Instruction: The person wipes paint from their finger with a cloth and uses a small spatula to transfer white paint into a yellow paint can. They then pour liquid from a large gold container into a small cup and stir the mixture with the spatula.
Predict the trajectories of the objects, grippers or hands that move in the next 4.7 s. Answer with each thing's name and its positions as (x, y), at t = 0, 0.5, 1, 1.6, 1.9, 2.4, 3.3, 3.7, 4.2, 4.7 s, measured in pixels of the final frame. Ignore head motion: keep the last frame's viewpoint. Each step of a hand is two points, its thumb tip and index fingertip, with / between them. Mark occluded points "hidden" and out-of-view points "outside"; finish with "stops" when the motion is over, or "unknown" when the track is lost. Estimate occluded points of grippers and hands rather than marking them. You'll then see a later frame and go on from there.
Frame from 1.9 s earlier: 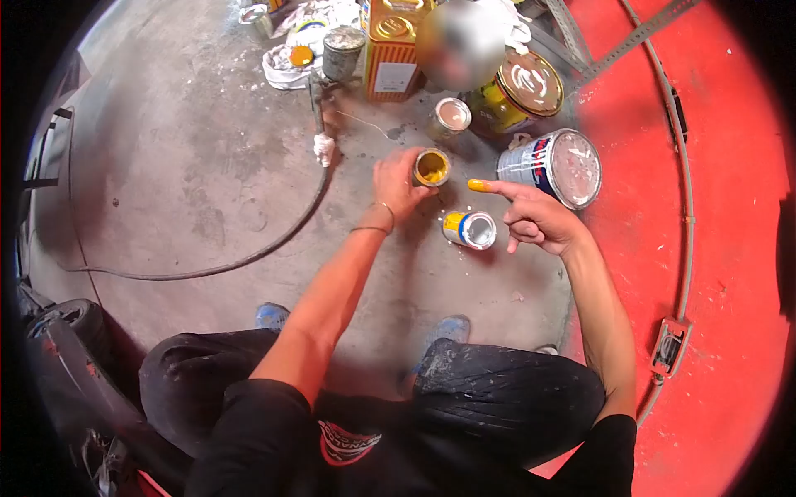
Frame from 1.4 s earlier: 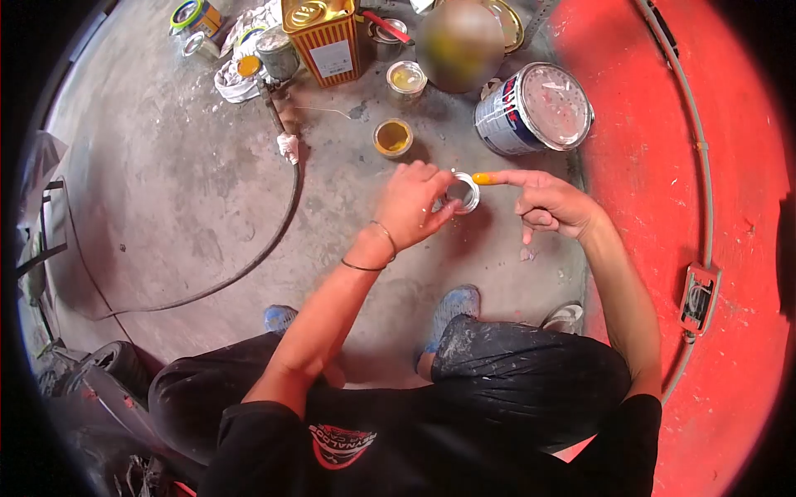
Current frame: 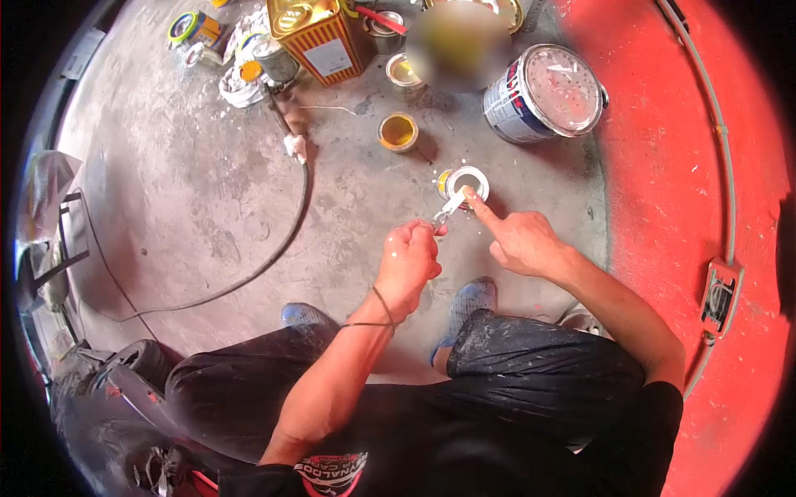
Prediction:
small metal spatula: (448, 209) (447, 213) (452, 212) (457, 206) (457, 197) (469, 189) stops
white wiping cloth: outside outside outside outside outside outside (413, 17) (279, 81) (546, 98) (526, 104)
left hand: (429, 228)/(446, 235) (425, 230)/(443, 236) (433, 232)/(450, 238) (438, 223)/(454, 232) (440, 211)/(445, 210) (242, 136)/(245, 126) (467, 22)/outside (314, 39)/(358, 23) (393, 126)/(413, 104) (467, 211)/(457, 163)
right hand: (502, 246)/(470, 194) (500, 236)/(463, 191) (495, 238)/(472, 200) (512, 136)/(497, 97) outside outside (486, 137)/(453, 76) (411, 146)/(414, 78) (594, 90)/(622, 71) (465, 209)/(454, 193)

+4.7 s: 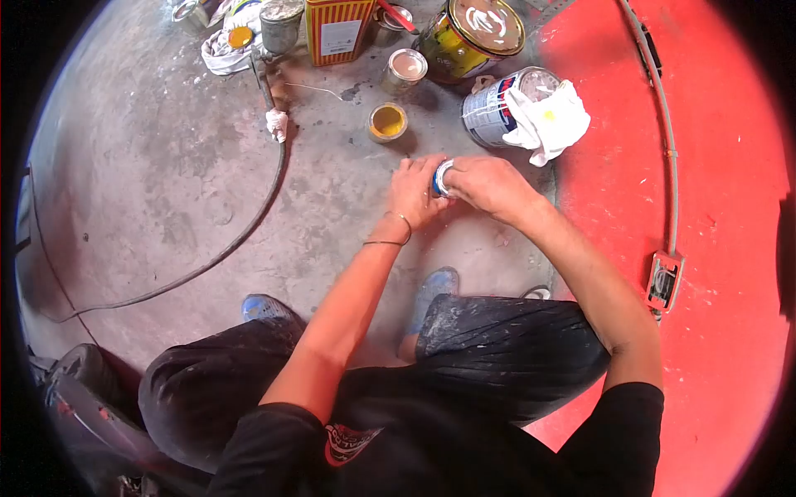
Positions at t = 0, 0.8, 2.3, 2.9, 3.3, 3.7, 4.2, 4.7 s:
small yellow and blue can of white paint: (442, 179) (460, 160) (430, 118) (383, 92) (342, 84) (397, 106) (362, 92) (359, 95)
small metal spatula: (461, 178) (471, 169) (485, 114) (430, 118) (413, 117) (443, 112) (428, 98) (421, 88)
left hand: (447, 203)/(444, 158) (454, 181)/(459, 134) (431, 147)/(420, 94) (393, 126)/(375, 71) (360, 115)/(334, 61) (400, 132)/(384, 76) (379, 115)/(349, 66) (376, 119)/(349, 67)
right hand: (457, 199)/(449, 184) (482, 182)/(492, 177) (524, 123)/(520, 126) (486, 164)/(470, 144) (481, 160)/(466, 144) (478, 116)/(475, 125) (481, 108)/(483, 120) (480, 101)/(483, 105)

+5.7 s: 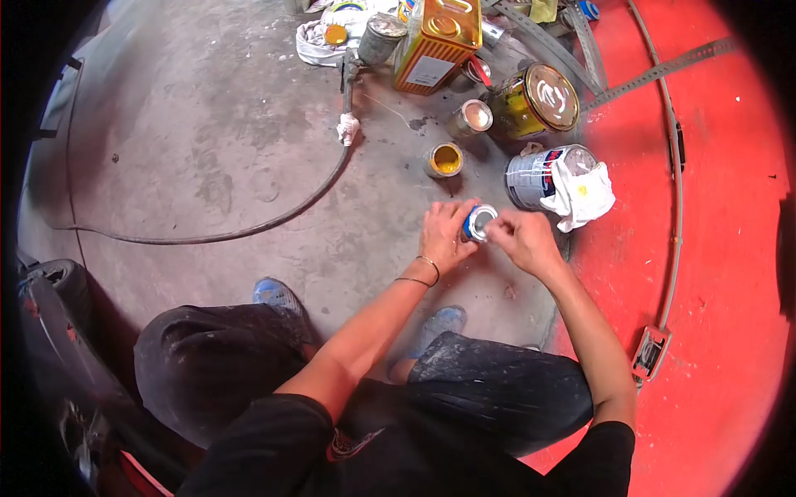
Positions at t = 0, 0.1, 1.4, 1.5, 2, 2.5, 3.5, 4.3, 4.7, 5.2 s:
small cup of yellow paint: (444, 160) (444, 160) (444, 160) (444, 160) (444, 160) (444, 160) (444, 160) (386, 238) (327, 239) (318, 279)
small yellow and blue can of white paint: (476, 222) (475, 215) (472, 202) stops
small metal spatula: (486, 226) (491, 210) (486, 201) stops
large gold rectangular thinner can: (438, 43) (438, 43) (449, 29) (450, 29) (444, 53) (429, 58) (382, 124) (394, 122) (373, 159) (355, 220)
left hand: (473, 244)/(476, 200) (472, 236)/(474, 193) (477, 53)/(425, 4) (475, 54)/(429, 5) (463, 90)/(417, 29) (438, 93)/(396, 32) (434, 200)/(436, 154) (387, 266)/(392, 210) (337, 266)/(320, 215) (340, 303)/(332, 244)
right hand: (492, 232)/(499, 226) (499, 215)/(508, 209) (493, 189)/(505, 168) (492, 186)/(504, 163) (482, 156)/(489, 138) (473, 180)/(490, 154) (492, 111)/(495, 106) (415, 79)/(403, 84) (394, 110)/(394, 109) (375, 231)/(376, 168)

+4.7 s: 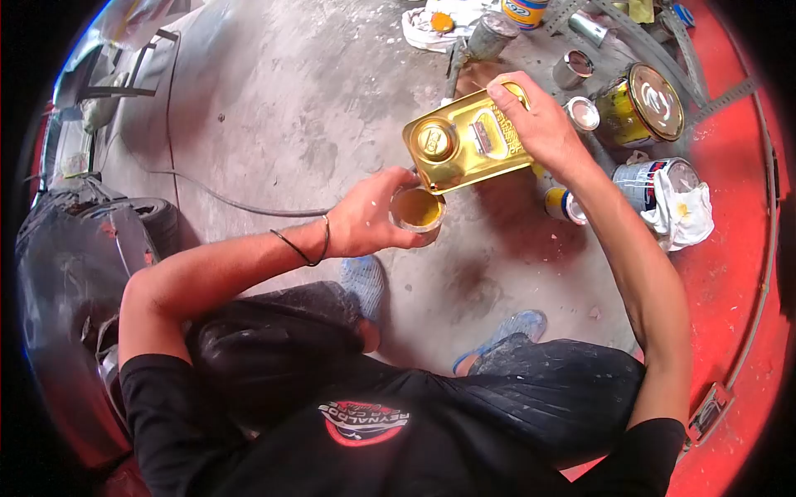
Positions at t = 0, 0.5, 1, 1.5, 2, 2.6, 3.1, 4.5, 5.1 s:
small cup of yellow paint: (418, 210) (402, 245) (389, 247) (388, 263) (400, 240) (460, 176) (490, 179) (519, 164) (519, 164)
large gold rectangular thinner can: (473, 139) (455, 188) (452, 194) (449, 199) (457, 192) (515, 115) (532, 75) stops
left hand: (422, 238)/(414, 186) (417, 273)/(422, 215) (397, 272)/(404, 219) (399, 285)/(396, 239) (421, 264)/(419, 213) (460, 205)/(464, 147) (484, 197)/(500, 155) (376, 16)/outside (235, 105)/(254, 104)
right hand: (492, 90)/(494, 91) (462, 205)/(469, 141) (468, 221)/(429, 182) (427, 268)/(398, 245) (471, 224)/(450, 183) (563, 129)/(530, 68) (585, 70)/(557, 26) (622, 116)/(619, 88) outside

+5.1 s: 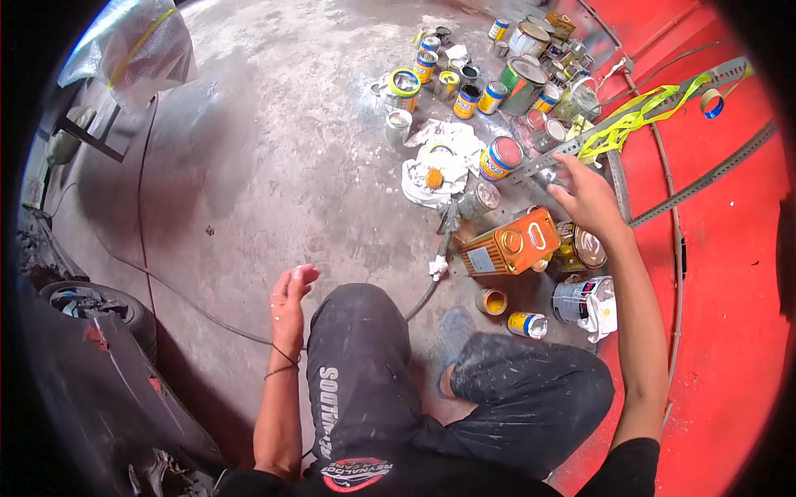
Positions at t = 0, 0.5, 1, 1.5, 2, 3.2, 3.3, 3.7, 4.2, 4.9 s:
small yellow and blue can of black paint: (466, 102) (466, 102) (465, 98) (517, 88) (579, 126) (463, 155) (461, 155) (453, 166) (437, 187) (494, 103)
left hand: (299, 272)/(311, 269) (279, 322)/(264, 301) (246, 386)/(229, 381) (279, 275)/(267, 264) (347, 252)/(338, 237) (376, 253)/(369, 241) (379, 253)/(371, 240) (376, 252)/(368, 241) (370, 253)/(362, 242) (352, 244)/(344, 221)
right hand: (556, 190)/(558, 157) (479, 113)/(487, 91) (461, 101)/(472, 79) (518, 103)/(523, 68) (579, 154)/(588, 105) (473, 179)/(456, 123) (472, 177)/(454, 122) (462, 188)/(441, 136) (447, 208)/(420, 160) (491, 106)/(510, 86)

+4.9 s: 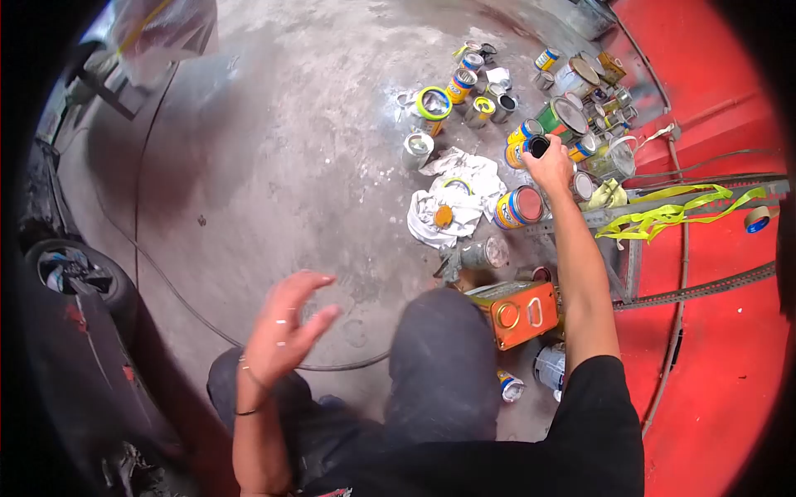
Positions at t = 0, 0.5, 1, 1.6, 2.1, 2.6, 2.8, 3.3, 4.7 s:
small yellow and blue can of black paint: (527, 150) (501, 142) (495, 140) stops
ribbed silver tin can: (535, 275) (535, 275) (535, 275) (535, 275) (535, 275) (535, 275) (535, 275) (533, 276) (555, 238)
left hand: (332, 314)/(327, 283) (219, 347)/(192, 274) (368, 244)/(341, 204) (365, 253)/(363, 207) (378, 254)/(384, 208) (374, 266)/(361, 211) (379, 259)/(362, 213) (379, 255)/(368, 214) (419, 267)/(386, 221)
right hand: (523, 154)/(550, 136) (499, 146)/(520, 128) (560, 160)/(559, 156) (552, 177)/(551, 174) (551, 275)/(542, 256) (548, 260)/(548, 241) (557, 269)/(559, 258) (553, 283)/(539, 264) (584, 225)/(565, 222)

